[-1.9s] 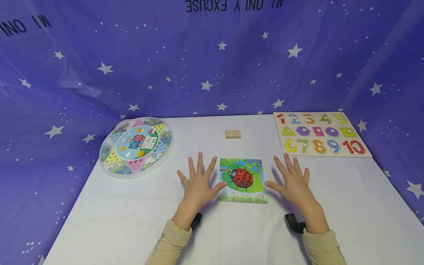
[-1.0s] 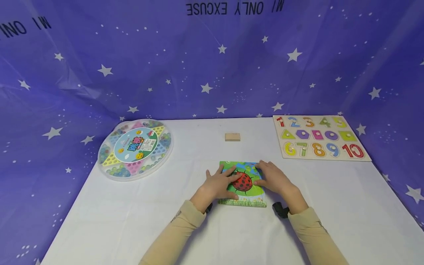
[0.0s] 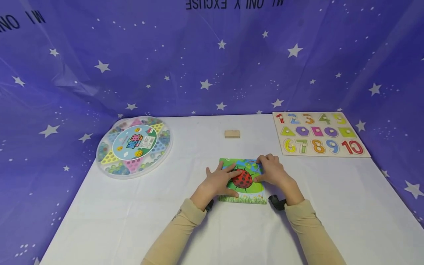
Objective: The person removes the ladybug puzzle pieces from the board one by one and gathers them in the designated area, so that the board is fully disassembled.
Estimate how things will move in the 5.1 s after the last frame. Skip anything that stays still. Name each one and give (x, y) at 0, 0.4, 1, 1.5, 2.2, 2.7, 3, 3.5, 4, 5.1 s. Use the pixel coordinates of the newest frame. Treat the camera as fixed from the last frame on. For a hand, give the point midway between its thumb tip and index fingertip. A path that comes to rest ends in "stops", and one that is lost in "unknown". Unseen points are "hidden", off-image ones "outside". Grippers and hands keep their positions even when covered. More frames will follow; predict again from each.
blue-green leafy corner puzzle piece: (255, 166) (255, 166) (254, 166) (273, 160) (319, 170) stops
blue, green and red edge puzzle piece: (241, 165) (241, 165) (241, 165) (241, 165) (241, 165) (241, 165) (241, 165) (242, 165) (242, 165) (293, 156)
right hand: (255, 172) (255, 172) (254, 169) (276, 161) (322, 168) (307, 157) (253, 167) (248, 171) (245, 168) (296, 158)

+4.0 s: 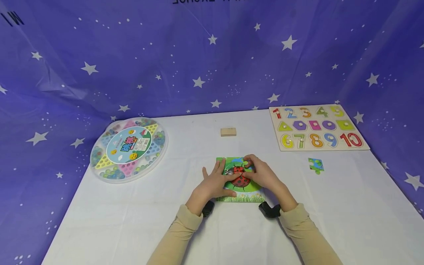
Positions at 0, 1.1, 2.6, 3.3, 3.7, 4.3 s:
blue, green and red edge puzzle piece: (239, 163) (290, 153) (295, 162) stops
right hand: (242, 167) (294, 155) (284, 153) (227, 170) stops

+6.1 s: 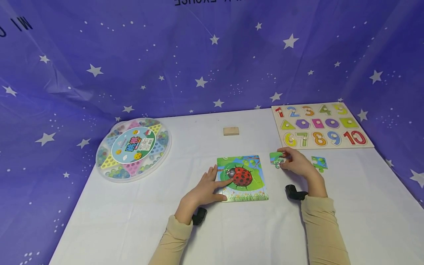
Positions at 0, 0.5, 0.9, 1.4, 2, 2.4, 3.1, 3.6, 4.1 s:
light green and red edge puzzle piece: (255, 177) (255, 177) (255, 177) (255, 177) (254, 176) (255, 175) (257, 171) (307, 172) (323, 181)
right hand: (279, 159) (278, 157) (260, 175) (257, 179) (256, 179) (256, 178) (260, 173) (307, 174) (323, 182)

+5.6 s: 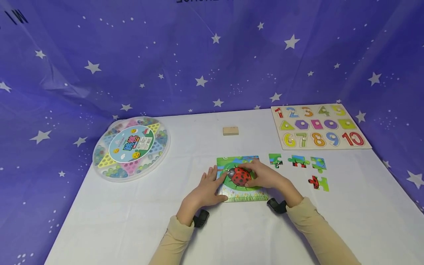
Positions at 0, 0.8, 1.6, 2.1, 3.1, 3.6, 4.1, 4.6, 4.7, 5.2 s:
red black-spotted puzzle piece: (240, 177) (241, 175) (256, 171) (298, 172) (299, 180) stops
right hand: (241, 177) (240, 175) (257, 171) (300, 172) (283, 172) (236, 177) (232, 180) (232, 178) stops

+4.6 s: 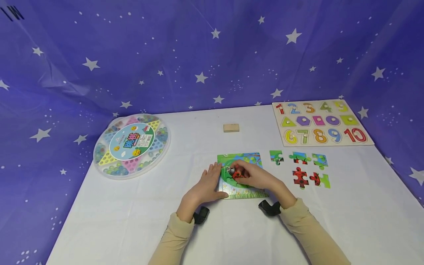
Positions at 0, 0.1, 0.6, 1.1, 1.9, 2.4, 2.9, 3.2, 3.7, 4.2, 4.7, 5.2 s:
green edge puzzle piece with ladybug face: (227, 174) (227, 173) (227, 173) (228, 173) (265, 157) (279, 174) stops
green and white grassy corner puzzle piece: (258, 192) (258, 192) (258, 192) (258, 192) (258, 192) (258, 192) (258, 192) (258, 192) (259, 189) (258, 187) (259, 186) (264, 183)
right hand: (232, 176) (232, 175) (233, 174) (233, 172) (270, 157) (284, 171) (279, 173) (262, 182) (256, 188) (256, 187) (256, 187) (263, 183)

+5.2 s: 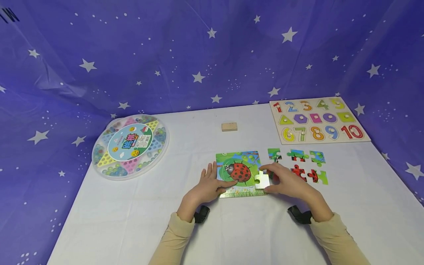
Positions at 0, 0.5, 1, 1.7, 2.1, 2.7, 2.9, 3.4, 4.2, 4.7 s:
green and white grassy corner puzzle piece: (262, 180) (301, 179) (328, 195) (325, 196) (325, 196) (325, 196) (325, 196) (325, 196) hidden hidden
green and white grassy edge puzzle piece: (242, 189) (242, 189) (242, 189) (242, 189) (242, 189) (242, 189) (242, 189) (242, 187) (269, 179) (301, 196)
right hand: (262, 181) (301, 181) (327, 195) (311, 180) (260, 185) (245, 189) (245, 189) (245, 187) (274, 178) (306, 195)

